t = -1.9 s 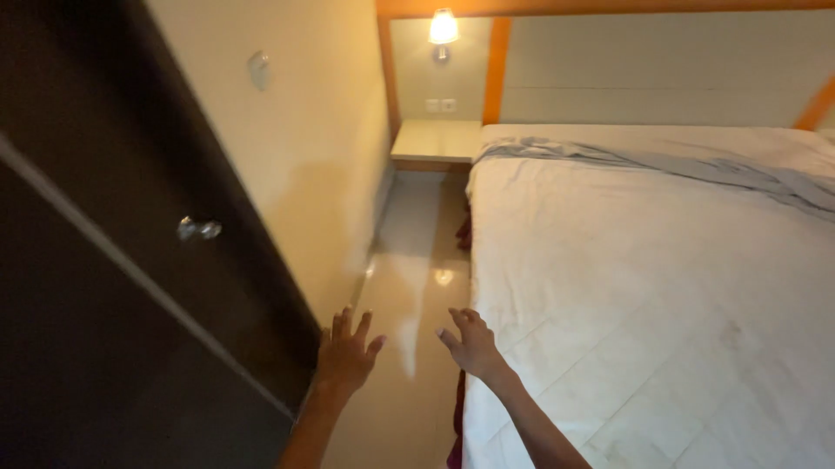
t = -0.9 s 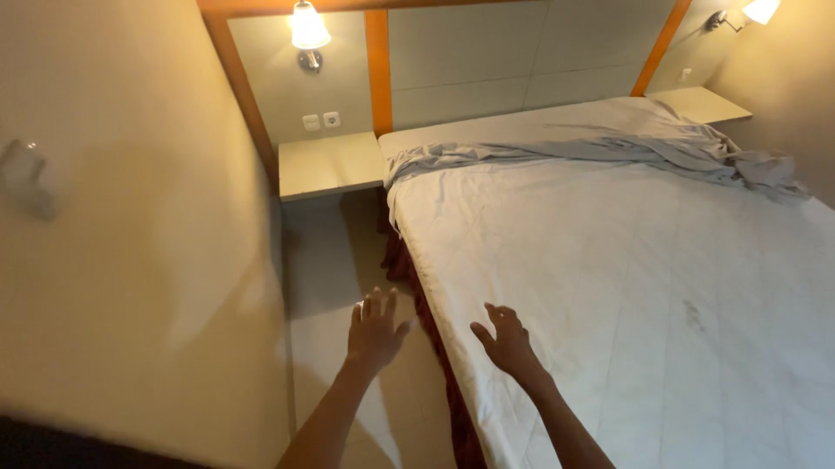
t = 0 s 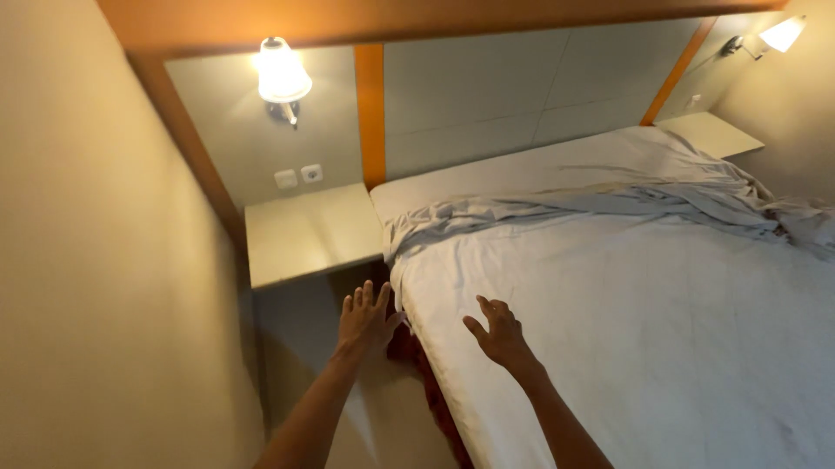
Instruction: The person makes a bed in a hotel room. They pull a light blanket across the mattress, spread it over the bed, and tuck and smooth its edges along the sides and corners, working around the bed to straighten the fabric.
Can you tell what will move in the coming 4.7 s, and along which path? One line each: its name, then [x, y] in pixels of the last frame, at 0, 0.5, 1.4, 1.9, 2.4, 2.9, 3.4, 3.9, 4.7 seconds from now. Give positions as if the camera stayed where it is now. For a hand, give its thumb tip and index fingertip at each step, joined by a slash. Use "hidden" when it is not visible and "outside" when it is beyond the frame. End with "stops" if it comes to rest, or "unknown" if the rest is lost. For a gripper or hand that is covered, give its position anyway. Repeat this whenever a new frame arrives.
light beige bed sheet: [574, 195] [574, 195] [487, 192] [466, 204] [458, 202] [458, 203] [453, 211] [456, 216] [467, 217]
left hand: [403, 313]/[385, 280] [399, 264]/[385, 239] [398, 238]/[388, 226] [402, 247]/[397, 232] [405, 250]/[401, 248] [401, 242]/[393, 238] [398, 253]/[393, 253] [400, 273]/[399, 254] [410, 276]/[408, 254]
right hand: [468, 320]/[481, 298] [451, 279]/[463, 262] [419, 242]/[425, 228] [420, 243]/[420, 235] [422, 245]/[425, 250] [419, 242]/[421, 233] [413, 253]/[421, 259] [409, 271]/[413, 252] [427, 280]/[427, 254]

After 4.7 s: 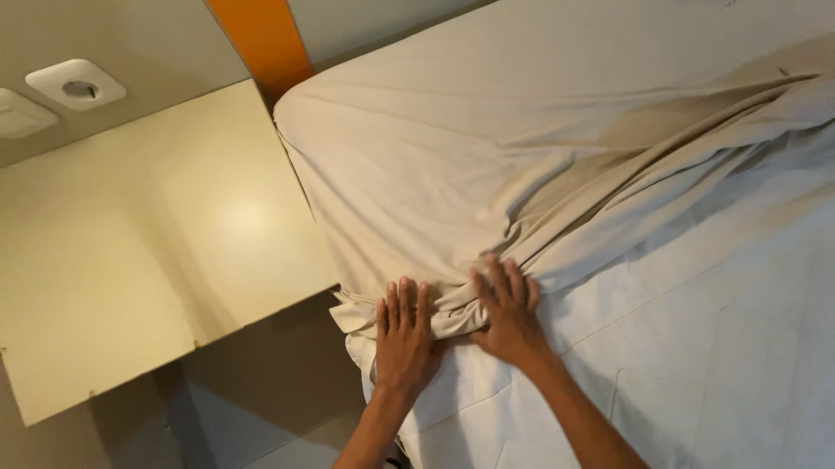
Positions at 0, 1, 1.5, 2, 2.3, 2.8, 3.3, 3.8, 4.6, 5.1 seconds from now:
light beige bed sheet: [581, 169] [588, 177] [570, 200] [554, 212] [554, 225] [589, 223] [607, 233] [586, 234] stops
left hand: [436, 335]/[426, 282] [478, 310]/[489, 277] [432, 353]/[432, 322] [405, 431]/[401, 387] [403, 438]/[411, 394] [456, 395]/[451, 354] [437, 379]/[436, 347] [484, 412]/[486, 346] [498, 364]/[492, 339] [493, 418]/[503, 395]
right hand: [473, 332]/[471, 269] [516, 330]/[506, 297] [492, 374]/[472, 341] [468, 444]/[451, 410] [503, 426]/[492, 380] [537, 408]/[534, 391] [472, 448]/[475, 418] [538, 423]/[552, 371] [584, 345]/[570, 304] [564, 370]/[545, 341]

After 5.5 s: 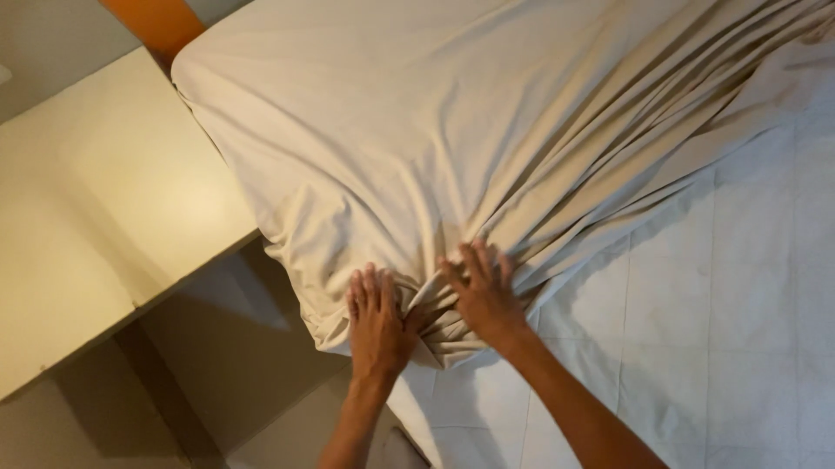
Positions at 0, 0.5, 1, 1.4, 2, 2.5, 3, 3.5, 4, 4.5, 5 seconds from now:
light beige bed sheet: [483, 137] [494, 140] [463, 161] [450, 166] [452, 165] [463, 163] [464, 164] [453, 167] [446, 167] [455, 161] [457, 158]
left hand: [414, 310]/[395, 279] [395, 333]/[395, 314] [434, 306]/[426, 284] [438, 328]/[434, 309] [465, 286]/[463, 267] [482, 285]/[474, 253] [487, 292]/[498, 279] [528, 267]/[531, 243] [540, 273]/[539, 258] [489, 211]/[502, 177] [509, 244]/[506, 230]
right hand: [468, 292]/[447, 259] [433, 321]/[431, 313] [472, 283]/[453, 253] [467, 311]/[455, 301] [501, 276]/[491, 249] [525, 274]/[516, 243] [565, 284]/[554, 260] [596, 245]/[588, 219] [601, 259]/[594, 240] [566, 239]/[571, 210] [564, 235]/[568, 232]

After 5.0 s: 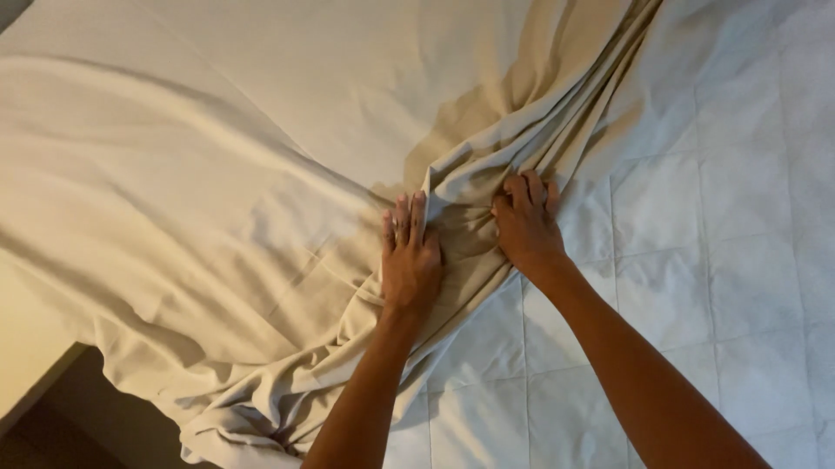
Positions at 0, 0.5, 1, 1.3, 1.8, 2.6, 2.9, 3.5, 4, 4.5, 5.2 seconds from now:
light beige bed sheet: [352, 163] [358, 167] [355, 162] [348, 158] [362, 161] [363, 178] [377, 184] [373, 167] [357, 190] [375, 192] [355, 192]
left hand: [435, 240]/[429, 226] [461, 285]/[440, 261] [443, 289]/[440, 277] [446, 291]/[435, 276] [440, 300]/[419, 268] [403, 352]/[405, 312] [423, 366]/[401, 325] [350, 374]/[348, 357] [358, 394]/[333, 369] [345, 409]/[342, 397] [348, 441]/[347, 429]
right hand: [493, 214]/[497, 209] [530, 264]/[535, 243] [483, 251]/[483, 239] [480, 271]/[468, 247] [497, 287]/[499, 272] [485, 340]/[471, 310] [477, 340]/[471, 307] [416, 343]/[409, 330] [387, 366]/[397, 342] [383, 389]/[386, 379] [382, 438]/[379, 408]

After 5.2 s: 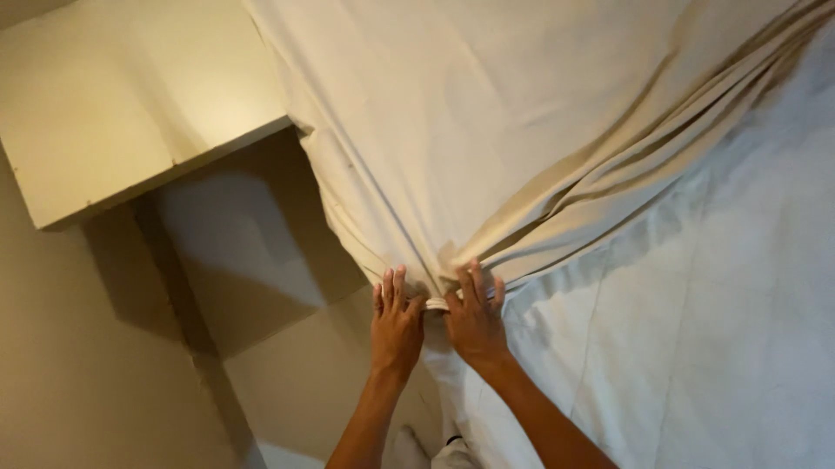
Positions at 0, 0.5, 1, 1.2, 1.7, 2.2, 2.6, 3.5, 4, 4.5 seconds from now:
light beige bed sheet: [509, 117] [548, 75] [572, 69] [567, 74] [571, 87] [548, 95] [540, 98] [513, 123] [509, 122] [514, 129]
left hand: [421, 307]/[422, 298] [417, 347]/[423, 324] [448, 355]/[453, 320] [474, 340]/[479, 314] [452, 327]/[443, 310] [515, 319]/[503, 279] [498, 316]/[496, 293] [498, 267]/[489, 248] [491, 281]/[486, 262] [531, 291]/[527, 270]
right hand: [444, 317]/[451, 294] [454, 344]/[453, 335] [478, 337]/[479, 319] [528, 301]/[525, 284] [488, 372]/[498, 348] [562, 326]/[558, 283] [540, 333]/[548, 308] [535, 268]/[530, 242] [543, 264]/[544, 244] [556, 271]/[550, 254]

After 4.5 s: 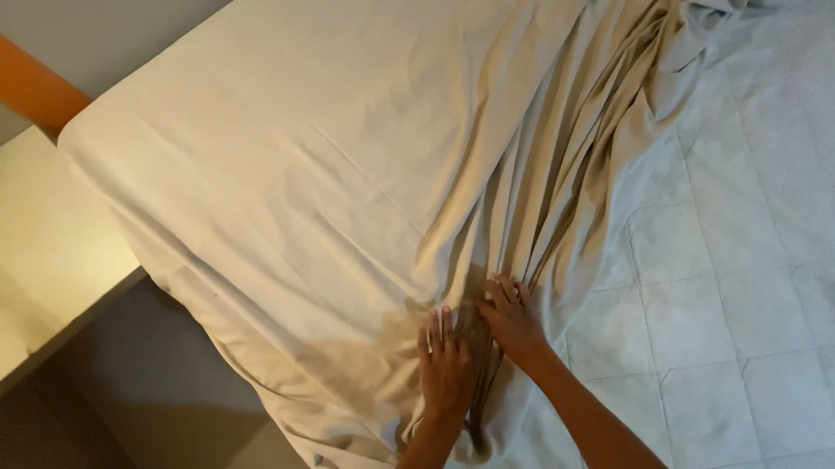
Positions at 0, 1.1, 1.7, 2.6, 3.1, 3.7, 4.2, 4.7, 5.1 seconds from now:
light beige bed sheet: [391, 202] [410, 178] outside stops
left hand: [468, 348]/[460, 326] [491, 379]/[482, 350] outside/[582, 439] unknown
right hand: [490, 316]/[480, 301] [517, 336]/[516, 323] outside/[693, 455] unknown

